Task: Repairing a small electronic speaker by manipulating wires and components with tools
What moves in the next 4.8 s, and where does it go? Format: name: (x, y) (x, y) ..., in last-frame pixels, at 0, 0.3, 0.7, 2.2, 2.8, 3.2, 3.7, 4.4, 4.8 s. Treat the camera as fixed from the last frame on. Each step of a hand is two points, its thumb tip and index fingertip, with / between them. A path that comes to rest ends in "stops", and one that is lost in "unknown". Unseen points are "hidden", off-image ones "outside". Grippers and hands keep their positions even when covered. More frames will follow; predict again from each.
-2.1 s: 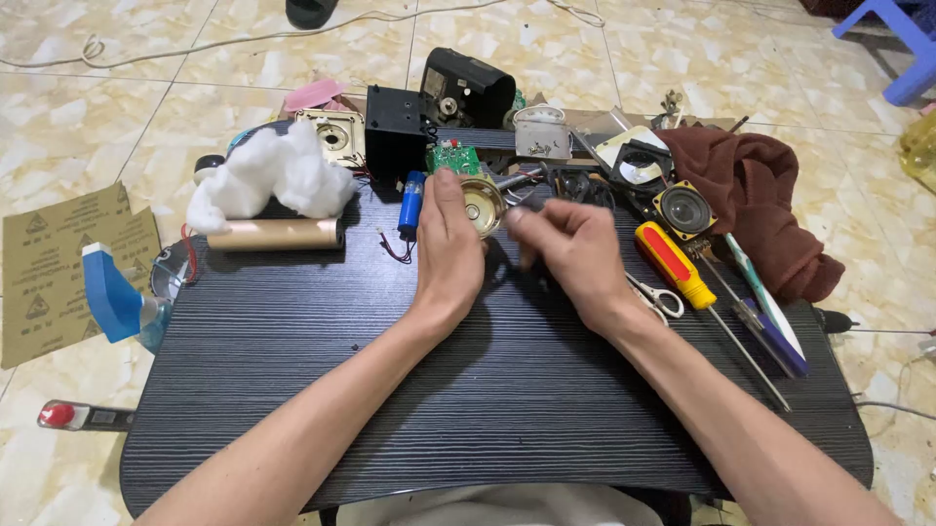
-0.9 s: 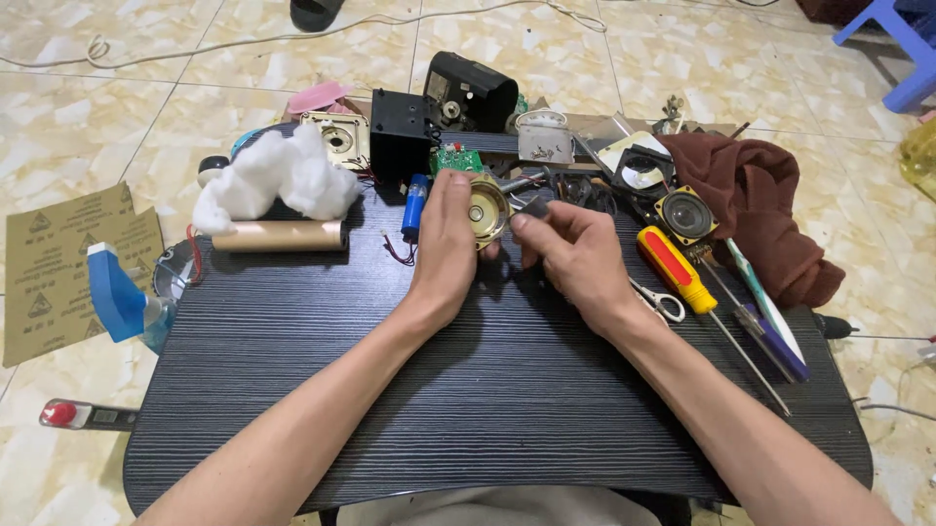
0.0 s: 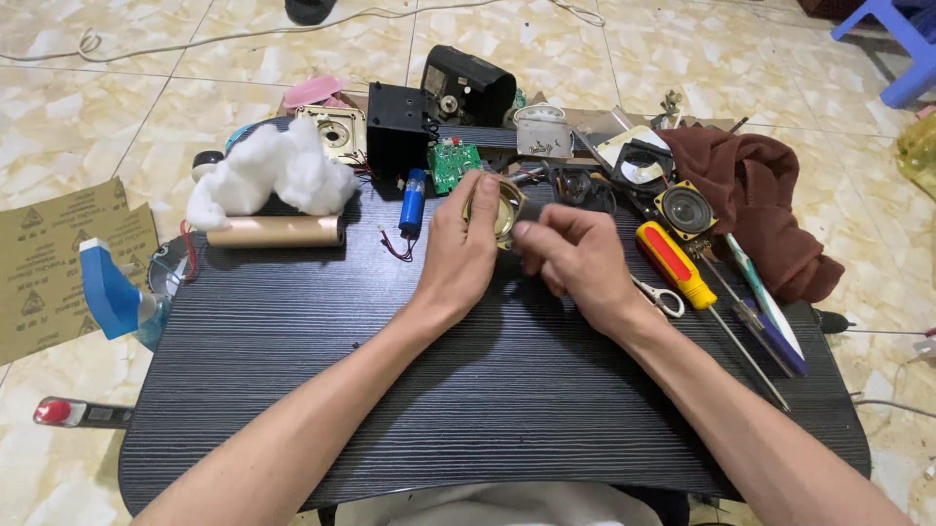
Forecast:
small dark folded piece of sandpaper: (526, 218) (526, 217) (538, 198) (543, 196) (525, 213) (537, 198) (521, 213) (561, 181) (520, 211)
right hand: (513, 227)/(525, 249) (517, 223)/(524, 246) (524, 213)/(526, 238) (529, 207)/(527, 232) (514, 224)/(524, 252) (519, 214)/(525, 244) (508, 227)/(517, 254) (551, 185)/(542, 208) (514, 220)/(517, 225)

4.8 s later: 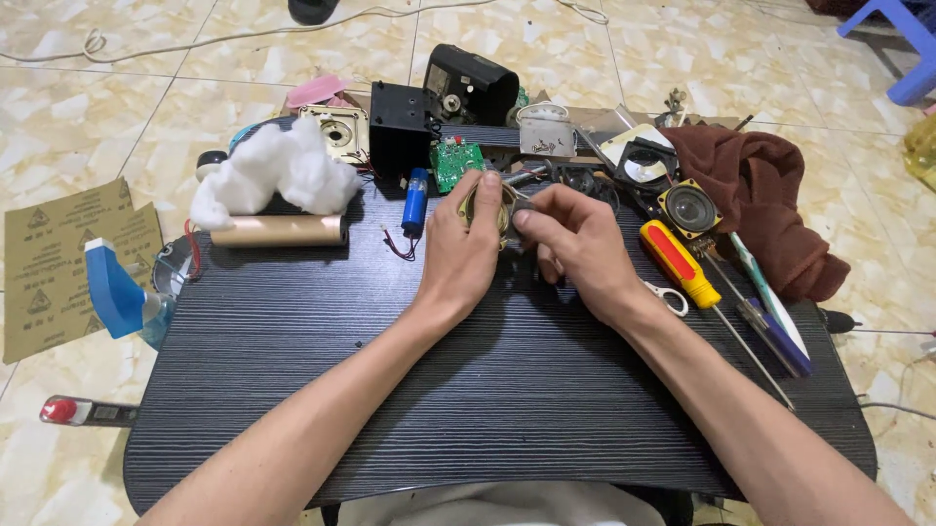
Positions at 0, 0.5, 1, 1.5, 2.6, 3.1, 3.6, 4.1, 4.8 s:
small dark folded piece of sandpaper: (522, 209) (534, 211) (540, 209) (524, 222) (531, 233) (539, 238) (518, 248) hidden hidden
left hand: (490, 178)/(510, 203) (494, 179)/(513, 200) (487, 175)/(509, 199) (488, 173)/(506, 194) (496, 172)/(497, 182) (490, 172)/(502, 183) (495, 173)/(508, 187) (484, 166)/(501, 192) (486, 167)/(509, 199)
right hand: (516, 218)/(519, 223) (524, 216)/(527, 238) (526, 230)/(537, 226) (515, 243)/(528, 206) (526, 236)/(514, 220) (528, 238)/(518, 225) (519, 248)/(507, 240) (527, 239)/(513, 228) (532, 229)/(516, 217)

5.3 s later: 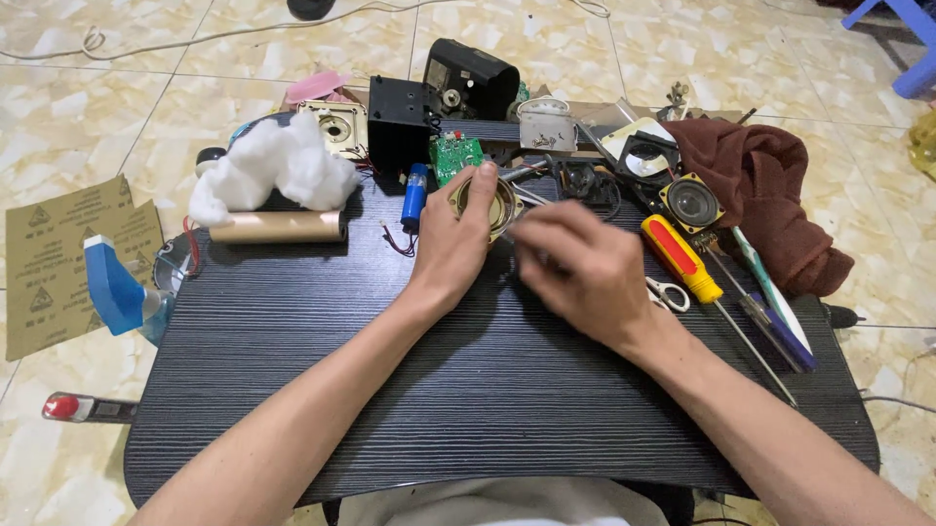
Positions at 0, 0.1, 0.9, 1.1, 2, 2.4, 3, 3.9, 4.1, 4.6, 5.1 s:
left hand: (495, 155)/(491, 171) (494, 155)/(488, 170) (493, 165)/(514, 192) (491, 163)/(513, 186) (493, 165)/(509, 192) (494, 162)/(507, 191) (490, 159)/(505, 186) (490, 165)/(511, 191) (485, 163)/(506, 190) (491, 154)/(488, 171) (494, 164)/(515, 198)
right hand: (519, 248)/(507, 235) (529, 236)/(516, 225) (516, 245)/(505, 234) (520, 240)/(507, 233) (537, 214)/(522, 209) (538, 214)/(523, 207) (527, 233)/(510, 227) (530, 223)/(518, 214) (527, 227)/(517, 218) (531, 220)/(515, 209) (517, 227)/(508, 215)

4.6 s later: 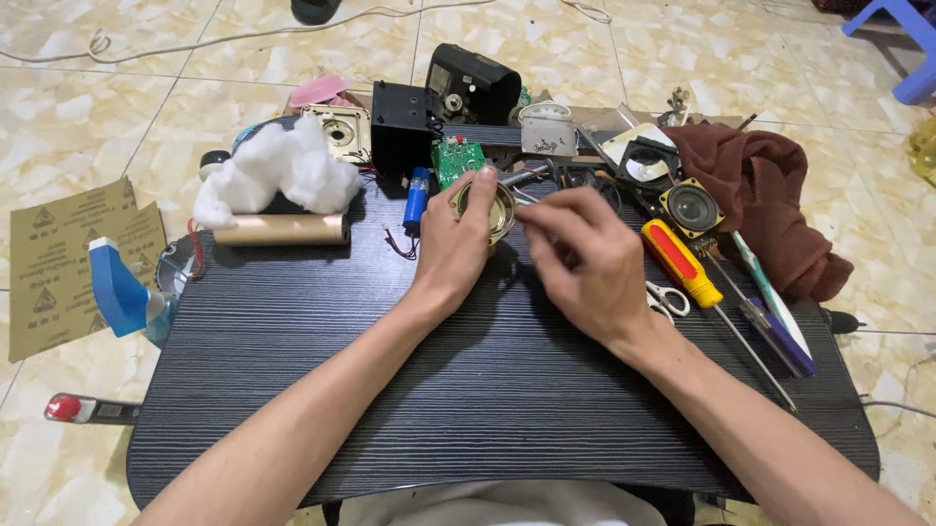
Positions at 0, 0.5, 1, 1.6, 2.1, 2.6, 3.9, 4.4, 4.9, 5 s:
small dark folded piece of sandpaper: hidden (530, 235) (537, 227) (533, 227) (519, 234) (516, 232) (507, 241) stops
left hand: (494, 159)/(490, 176) (497, 168)/(516, 202) (498, 164)/(517, 188) (496, 161)/(499, 173) (493, 166)/(508, 185) (491, 167)/(507, 191) (496, 158)/(500, 178) (495, 158)/(488, 171) stops
right hand: (533, 224)/(516, 213) (519, 231)/(510, 219) (530, 222)/(522, 221) (530, 229)/(524, 220) (512, 240)/(508, 214) (513, 235)/(503, 221) (511, 251)/(497, 233) (514, 239)/(498, 228) stops

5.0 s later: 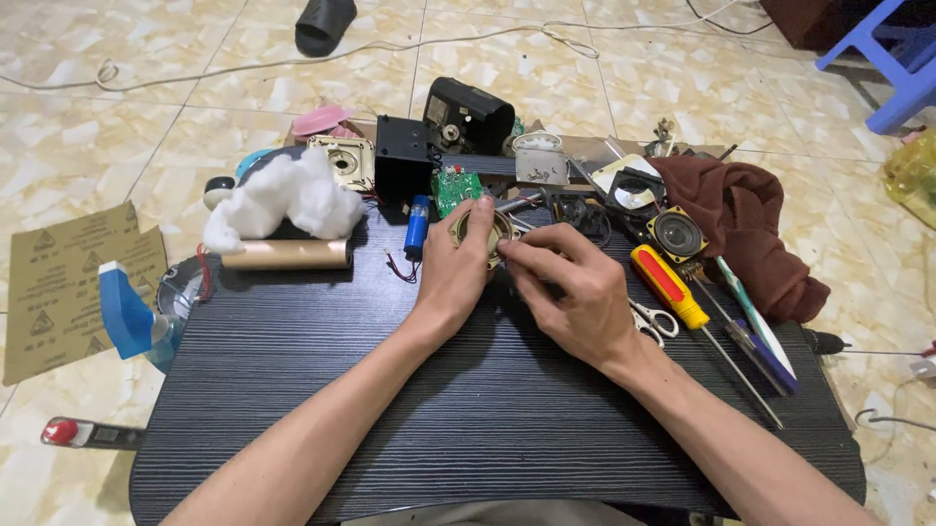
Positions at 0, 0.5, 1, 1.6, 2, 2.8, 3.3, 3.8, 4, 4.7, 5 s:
left hand: (494, 192)/(490, 203) (495, 192)/(500, 201) (489, 196)/(504, 219) (491, 193)/(506, 211) (494, 193)/(509, 216) (488, 195)/(501, 218) (497, 191)/(484, 202) (491, 199)/(498, 208) (488, 198)/(503, 221) (490, 200)/(503, 217) (493, 195)/(491, 205)

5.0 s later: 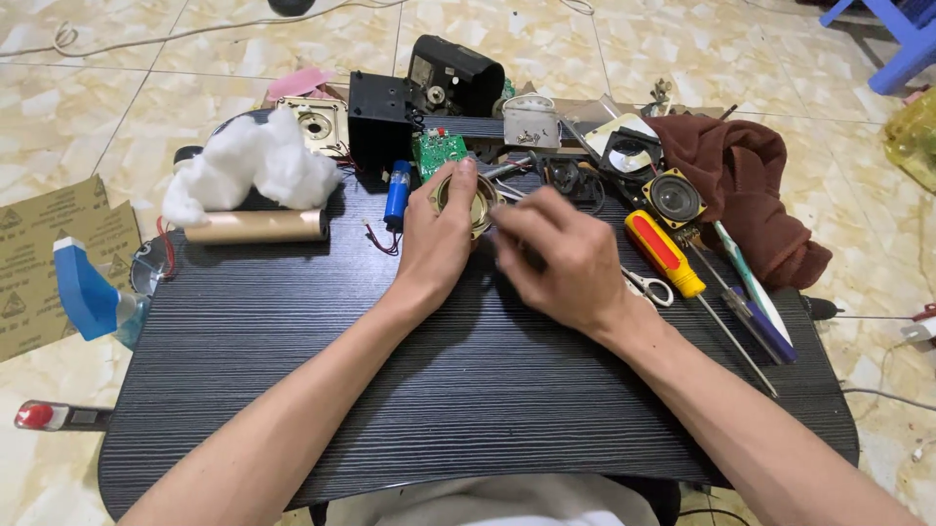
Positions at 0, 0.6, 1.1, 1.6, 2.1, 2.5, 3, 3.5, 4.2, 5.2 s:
left hand: (476, 156)/(476, 169) (481, 158)/(472, 166) (470, 160)/(483, 175) (471, 159)/(491, 193) (479, 160)/(482, 175) (484, 162)/(485, 169) (475, 158)/(476, 166) (474, 159)/(487, 185) (470, 156)/(486, 182) (472, 176)/(465, 161)
right hand: (499, 235)/(490, 221) (492, 241)/(489, 232) (497, 229)/(496, 225) (500, 219)/(497, 212) (499, 223)/(494, 213) (492, 232)/(488, 227) (489, 244)/(478, 238) (492, 235)/(485, 227) (494, 237)/(480, 227) (490, 238)/(470, 225)

